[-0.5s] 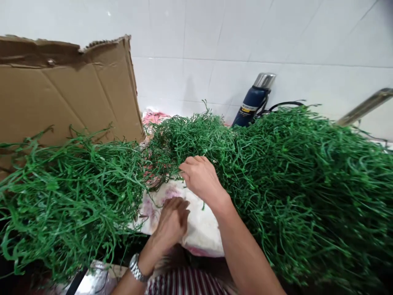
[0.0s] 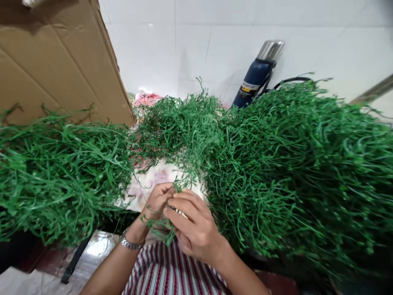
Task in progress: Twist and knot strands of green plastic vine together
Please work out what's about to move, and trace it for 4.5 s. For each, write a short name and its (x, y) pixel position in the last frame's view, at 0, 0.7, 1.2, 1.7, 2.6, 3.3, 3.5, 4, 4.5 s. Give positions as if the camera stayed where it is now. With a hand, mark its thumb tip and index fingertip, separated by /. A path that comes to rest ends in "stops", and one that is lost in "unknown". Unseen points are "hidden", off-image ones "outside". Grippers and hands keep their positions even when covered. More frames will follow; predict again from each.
small bunch of green plastic vine strands: (166, 223) (174, 214) (153, 215) (148, 216) (158, 220) (180, 188) (183, 197) (192, 201) (179, 208)
left hand: (181, 190)/(174, 196) (180, 211)/(177, 192) (144, 227)/(155, 216) (137, 237)/(151, 226) (153, 242)/(166, 234) (161, 187)/(165, 174) (188, 197)/(188, 194) (192, 192)/(190, 203) (184, 191)/(181, 200)
right hand: (178, 220)/(163, 212) (184, 222)/(169, 192) (185, 162)/(187, 148) (177, 178)/(173, 173) (169, 177)/(168, 177) (204, 180)/(204, 176) (198, 185)/(197, 179) (203, 190)/(201, 186) (198, 194)/(195, 190)

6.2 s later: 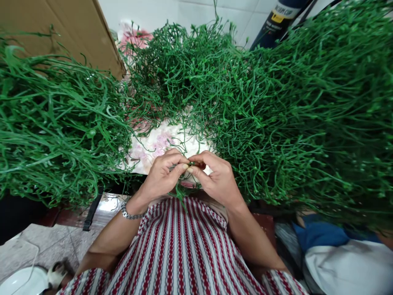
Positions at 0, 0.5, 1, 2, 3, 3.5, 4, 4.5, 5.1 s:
small bunch of green plastic vine strands: (185, 180) (184, 179) (181, 180) (182, 183) (185, 184) (174, 190) (178, 179) (177, 186) (179, 187)
left hand: (187, 164)/(190, 169) (187, 167)/(189, 168) (182, 168)/(184, 169) (178, 171)/(181, 176) (179, 175)/(178, 184) (180, 180)/(184, 187) (174, 172)/(179, 171) (175, 172)/(177, 178) (175, 174)/(179, 178)
right hand: (189, 167)/(188, 162) (191, 171)/(192, 169) (194, 172)/(189, 169) (194, 171)/(192, 174) (188, 177)/(192, 181) (194, 179)/(194, 192) (178, 178)/(178, 175) (182, 178)/(181, 177) (179, 178)/(184, 180)

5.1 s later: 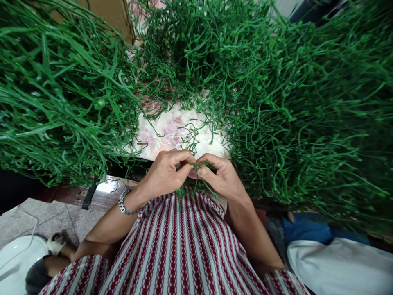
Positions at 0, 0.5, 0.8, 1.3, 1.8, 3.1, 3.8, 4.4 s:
small bunch of green plastic vine strands: (193, 179) (191, 182) (192, 181) (192, 183) (190, 190) (193, 173) (199, 197) (166, 181)
left hand: (190, 164)/(194, 168) (198, 173)/(196, 174) (196, 172)/(192, 173) (196, 175)/(184, 185) (204, 186)/(191, 195) (198, 167)/(195, 177) (201, 198)/(197, 203) (167, 162)/(174, 167)
right hand: (194, 169)/(198, 171) (194, 179)/(201, 183) (194, 179)/(197, 183) (197, 181)/(205, 188) (200, 189)/(199, 192) (229, 167)/(222, 164) (205, 206)/(207, 208) (253, 194)/(241, 202)

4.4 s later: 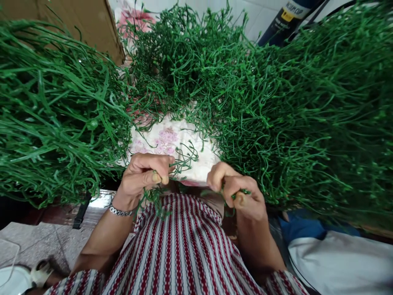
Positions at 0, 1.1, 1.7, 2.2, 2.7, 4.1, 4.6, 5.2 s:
small bunch of green plastic vine strands: (157, 193) (205, 161) (205, 170) (208, 179) (199, 178) (192, 181) (191, 201) (186, 186)
left hand: (158, 175)/(165, 179) (194, 162)/(207, 153) (198, 169)/(206, 171) (198, 178)/(198, 184) (193, 176)/(191, 182) (190, 175)/(196, 175) (197, 197)/(190, 206) (196, 165)/(197, 171)
right hand: (237, 198)/(228, 206) (221, 165)/(218, 167) (214, 172)/(214, 159) (208, 178)/(204, 179) (202, 178)/(199, 176) (193, 181)/(193, 181) (200, 199)/(200, 204) (221, 165)/(216, 169)

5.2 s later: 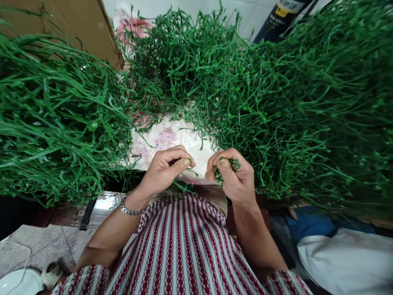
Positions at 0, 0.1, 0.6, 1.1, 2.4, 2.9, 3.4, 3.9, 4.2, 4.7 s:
small bunch of green plastic vine strands: (184, 182) (185, 181) (196, 173) (196, 174) (201, 168) (206, 180) (201, 186) (196, 202) (202, 191) (196, 181)
left hand: (193, 161)/(195, 167) (194, 158)/(196, 164) (199, 154)/(200, 156) (201, 149)/(201, 153) (199, 161)/(199, 162) (202, 173)/(204, 176) (203, 183)/(197, 184) (204, 195)/(185, 197) (205, 179)/(195, 184) (201, 170)/(194, 176)
right hand: (218, 160)/(214, 165) (216, 157)/(210, 159) (194, 169)/(193, 167) (193, 168)/(191, 158) (202, 166)/(203, 165) (206, 179)/(208, 177) (203, 185)/(204, 183) (203, 190)/(205, 196) (226, 172)/(225, 175) (199, 177)/(200, 173)

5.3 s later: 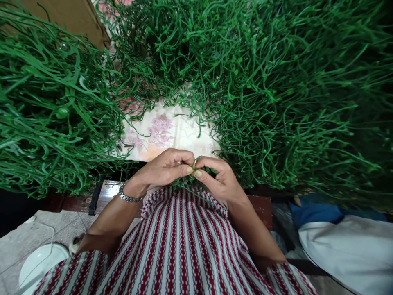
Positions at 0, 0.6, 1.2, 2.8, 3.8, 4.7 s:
small bunch of green plastic vine strands: (190, 179) (186, 190) (184, 172) (173, 161) (189, 166) (197, 188)
left hand: (196, 169)/(183, 173) (189, 174)/(181, 180) (193, 152)/(188, 160) (186, 135)/(178, 146) (187, 162)/(182, 165) (190, 184)/(186, 190)
right hand: (194, 173)/(196, 176) (217, 184)/(214, 192) (190, 169)/(191, 155) unknown

